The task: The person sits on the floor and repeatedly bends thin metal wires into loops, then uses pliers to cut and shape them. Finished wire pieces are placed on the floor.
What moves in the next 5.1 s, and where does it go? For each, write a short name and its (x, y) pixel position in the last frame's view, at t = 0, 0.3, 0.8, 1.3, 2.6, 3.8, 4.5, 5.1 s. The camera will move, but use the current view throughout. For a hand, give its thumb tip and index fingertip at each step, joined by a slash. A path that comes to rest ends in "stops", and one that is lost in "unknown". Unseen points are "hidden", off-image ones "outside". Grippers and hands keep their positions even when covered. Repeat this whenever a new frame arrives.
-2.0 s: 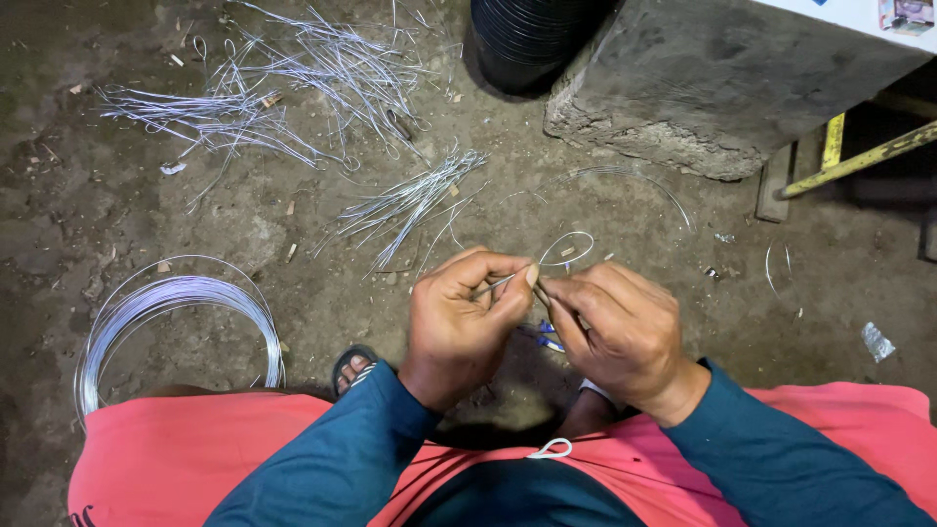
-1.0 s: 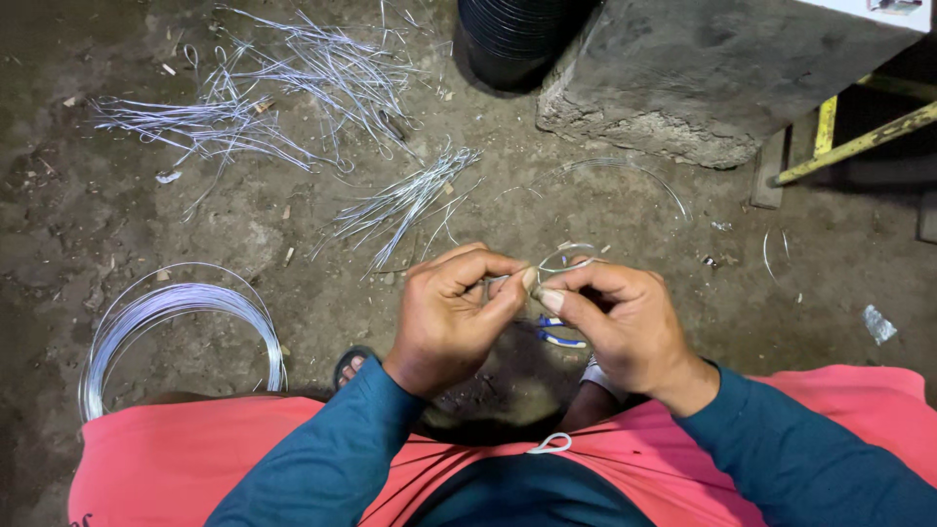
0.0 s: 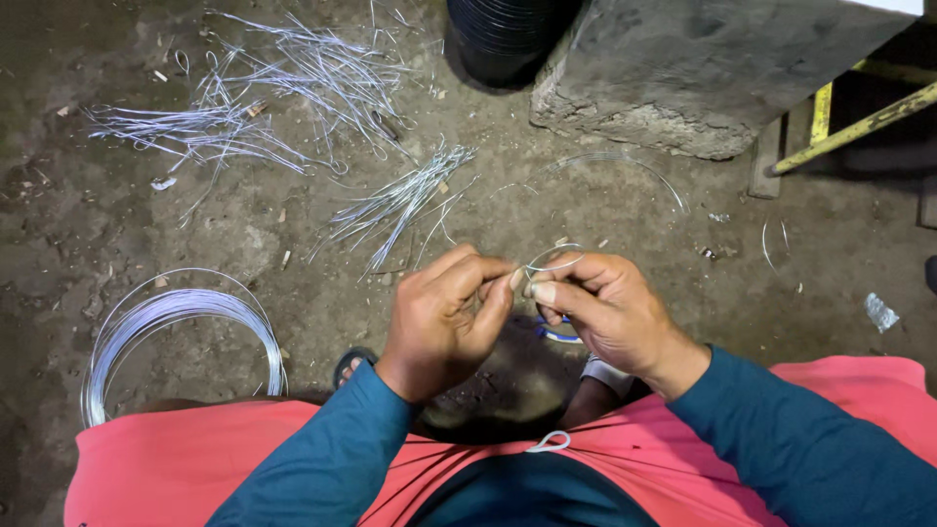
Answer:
looped wire bundle: (523, 271) (522, 268) (548, 308) (525, 270) (533, 287) (532, 291) (540, 314) (529, 290)
left hand: (510, 280)/(508, 271) (514, 279)/(512, 271) (536, 317)/(537, 309) (509, 279)/(511, 263) (521, 300)/(525, 287) (522, 301)/(519, 295) (535, 321)/(533, 313) (520, 303)/(520, 293)
right hand: (545, 294)/(535, 293) (546, 293)/(546, 283) (563, 296)/(560, 298) (541, 291)/(534, 284) (577, 297)/(573, 269) (569, 315)/(557, 280) (563, 315)/(566, 303) (569, 295)/(563, 271)

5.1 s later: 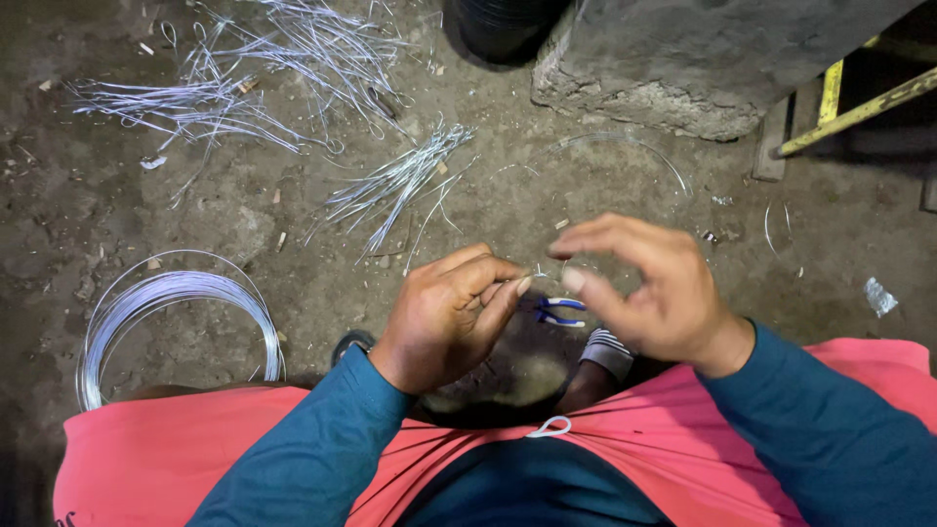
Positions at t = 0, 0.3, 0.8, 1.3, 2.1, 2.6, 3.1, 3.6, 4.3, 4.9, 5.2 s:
looped wire bundle: (530, 275) (532, 276) (553, 309) (548, 325) (423, 304) (445, 253) (443, 230) (534, 260) (608, 184) (548, 165) (546, 150)
left hand: (520, 289)/(521, 278) (522, 286)/(525, 276) (538, 334)/(541, 319) (533, 351)/(536, 339) (543, 341)/(532, 331) (529, 310)/(530, 279) (524, 286)/(530, 282) (536, 293)/(526, 256) (535, 296)/(536, 289) (524, 283)/(526, 278) (517, 281)/(524, 279)
right hand: (572, 280)/(566, 255) (543, 285)/(552, 268) (573, 324)/(579, 314) (580, 328)/(579, 334) (572, 325)/(575, 314) (572, 293)/(576, 293) (545, 306)/(546, 303) (555, 272)/(547, 274) (550, 278)/(553, 278) (540, 299)/(533, 272) (545, 298)/(539, 271)

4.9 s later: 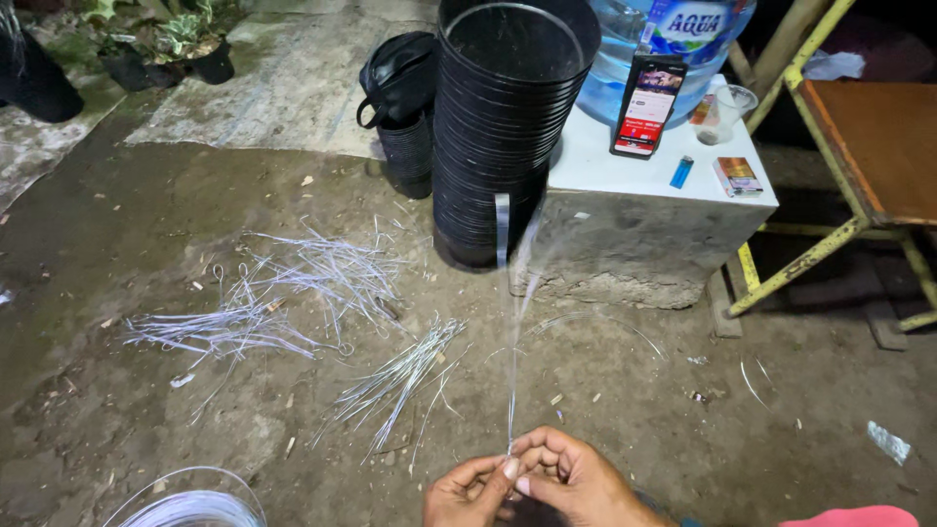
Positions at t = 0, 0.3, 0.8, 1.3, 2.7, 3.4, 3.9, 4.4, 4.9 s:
looped wire bundle: (514, 359) (508, 348) (494, 328) (466, 347) (491, 325) (494, 327) (490, 333) (511, 329) (505, 326)
blue-handled pliers: (555, 502) (555, 502) (555, 502) (549, 484) (495, 421) (494, 423) (499, 422) (499, 430) (500, 430)
left hand: (510, 468)/(512, 463) (503, 467)/(510, 464) (472, 426)/(476, 424) (454, 401)/(453, 396) (435, 407)/(433, 393) (446, 405)/(443, 397) (449, 399)/(449, 393) (453, 400)/(464, 404) (452, 403)/(468, 404)
right hand: (522, 483)/(513, 456) (521, 480)/(514, 454) (549, 433)/(546, 417) (567, 492)/(559, 459) (499, 452)/(500, 432) (499, 451)/(505, 433) (503, 455)/(506, 440) (502, 458)/(505, 443) (500, 455)/(501, 436)

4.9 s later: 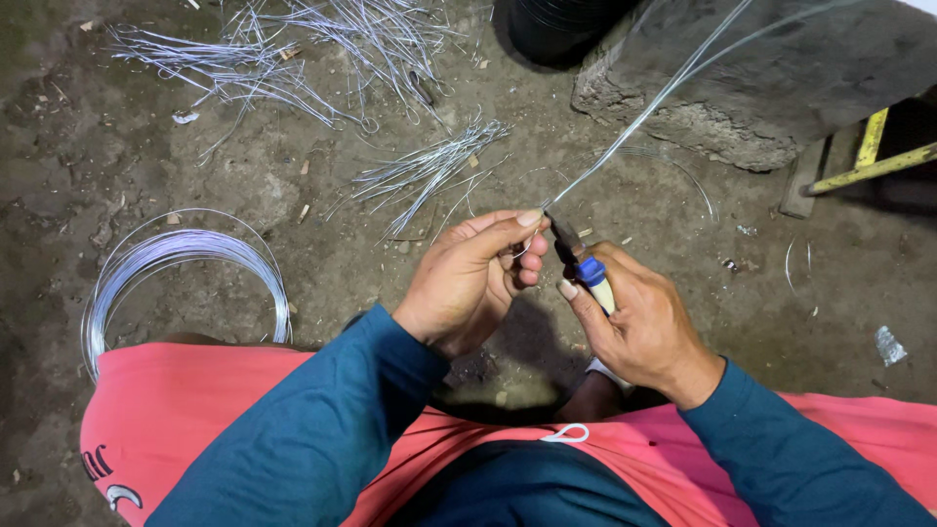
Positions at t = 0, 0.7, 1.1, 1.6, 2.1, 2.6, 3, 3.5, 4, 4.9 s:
looped wire bundle: (632, 129) (627, 130) (624, 134) (610, 140) (602, 158) (610, 150) (599, 157) (609, 149) (607, 131) (536, 133)
blue-handled pliers: (584, 266) (577, 260) (570, 267) (577, 268) (577, 269) (576, 270) (577, 269) (578, 267) (625, 231) (609, 250)
left hand: (526, 219)/(543, 224) (527, 239)/(517, 210) (524, 237)/(522, 214) (526, 233)/(527, 220) (527, 229)/(532, 226) (530, 224)/(537, 222) (527, 221)/(536, 222) (522, 222)/(534, 222) (549, 247)/(558, 240) (546, 251)/(562, 246)
right hand: (567, 290)/(572, 270) (566, 289)/(569, 262) (561, 302)/(571, 312) (563, 301)/(572, 294) (564, 300)/(563, 281) (562, 299)/(562, 279) (564, 297)/(570, 279) (568, 296)/(572, 281) (569, 276)/(615, 290) (573, 297)/(615, 303)

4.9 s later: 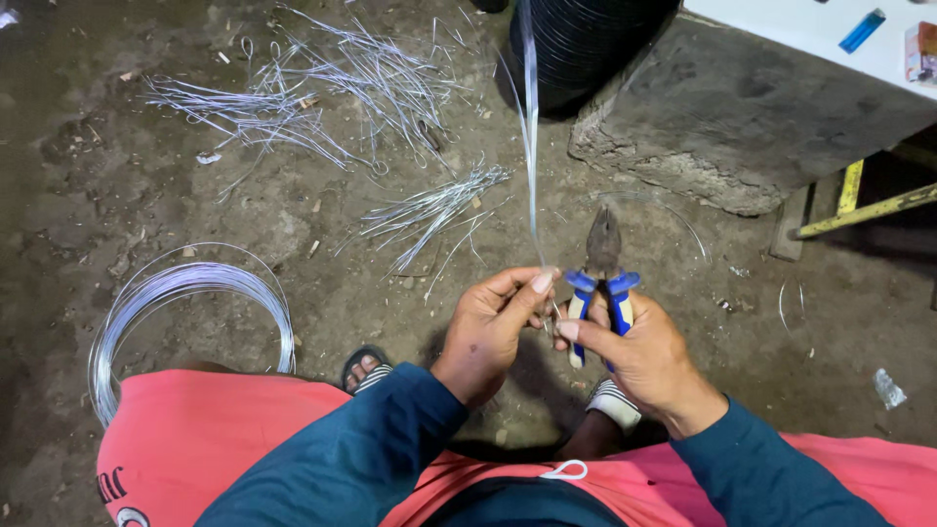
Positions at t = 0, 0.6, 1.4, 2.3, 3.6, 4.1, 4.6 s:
looped wire bundle: (531, 176) (474, 250) (437, 173) (539, 253) hidden hidden hidden
blue-handled pliers: (602, 284) (585, 326) (559, 338) (581, 302) (566, 352) (558, 360) (576, 362)
left hand: (542, 284)/(557, 280) (408, 157)/(422, 150) (436, 189)/(445, 185) (531, 265)/(530, 254) (336, 94)/(358, 93) (351, 187)/(342, 188) (473, 250)/(474, 225)
right hand: (568, 328)/(608, 334) (558, 366)/(552, 351) (543, 362)/(547, 366) (572, 324)/(587, 321) (567, 374)/(585, 373) (570, 379)/(577, 373) (595, 336)/(597, 338)

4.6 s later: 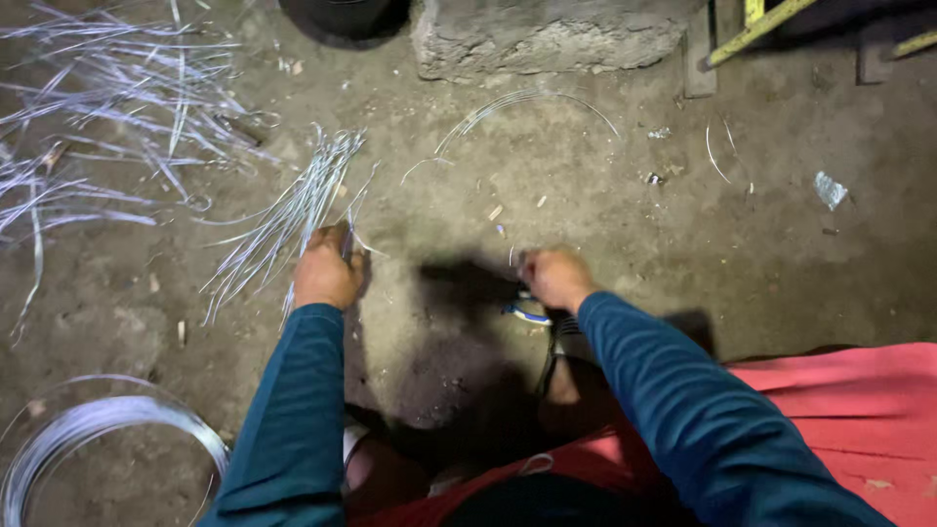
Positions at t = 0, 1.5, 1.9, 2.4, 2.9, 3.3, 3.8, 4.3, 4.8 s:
wire with looped end: (356, 212) (368, 213) (347, 187) (375, 116) (400, 178) (391, 213) (378, 206) (422, 220) (456, 229)
curved plain wire: (533, 94) (509, 102) (515, 100) (532, 115) (489, 293) (407, 217) (377, 209) (420, 231) (452, 249)
left hand: (357, 253)/(344, 222) (360, 229)/(357, 225) (348, 209)/(344, 196) (387, 162)/(382, 129) (402, 261)/(397, 216) (380, 279)/(373, 225) (361, 268)/(353, 218) (407, 275)/(417, 236) (447, 282)/(490, 271)
right hand: (527, 273)/(531, 272) (596, 147)/(599, 147) (597, 140)/(598, 142) (626, 98)/(630, 87) (516, 299)/(519, 281) (426, 235)/(449, 206) (405, 210)/(386, 168) (444, 199)/(436, 185) (453, 225)/(442, 225)

